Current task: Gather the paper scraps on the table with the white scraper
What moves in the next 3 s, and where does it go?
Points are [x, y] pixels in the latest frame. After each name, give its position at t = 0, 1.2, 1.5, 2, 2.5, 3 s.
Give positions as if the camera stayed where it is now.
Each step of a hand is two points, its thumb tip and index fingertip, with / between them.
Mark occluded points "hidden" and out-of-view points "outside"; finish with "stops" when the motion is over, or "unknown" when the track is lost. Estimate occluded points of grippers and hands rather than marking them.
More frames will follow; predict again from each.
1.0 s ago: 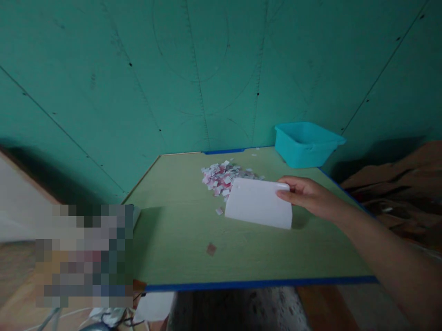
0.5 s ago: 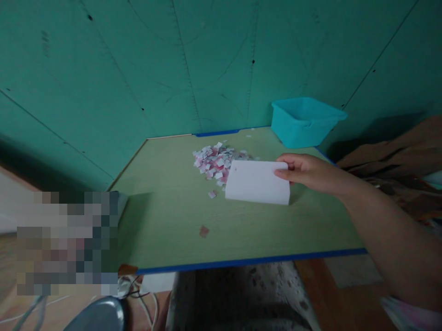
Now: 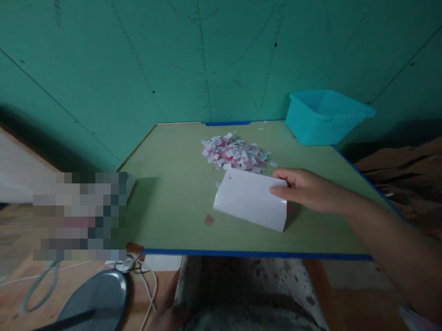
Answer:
white plastic scraper: [251, 199] [238, 218] [239, 221] [241, 225] [255, 164] [265, 169]
left hand: [183, 306]/[189, 262] [183, 306]/[184, 255] [183, 308]/[185, 253] [185, 312]/[182, 274] [189, 317]/[192, 273] [188, 311]/[194, 267]
right hand: [270, 190]/[278, 193] [256, 206]/[255, 206] [258, 208]/[257, 210] [260, 213]/[260, 214] [277, 162]/[275, 161] [281, 157]/[280, 159]

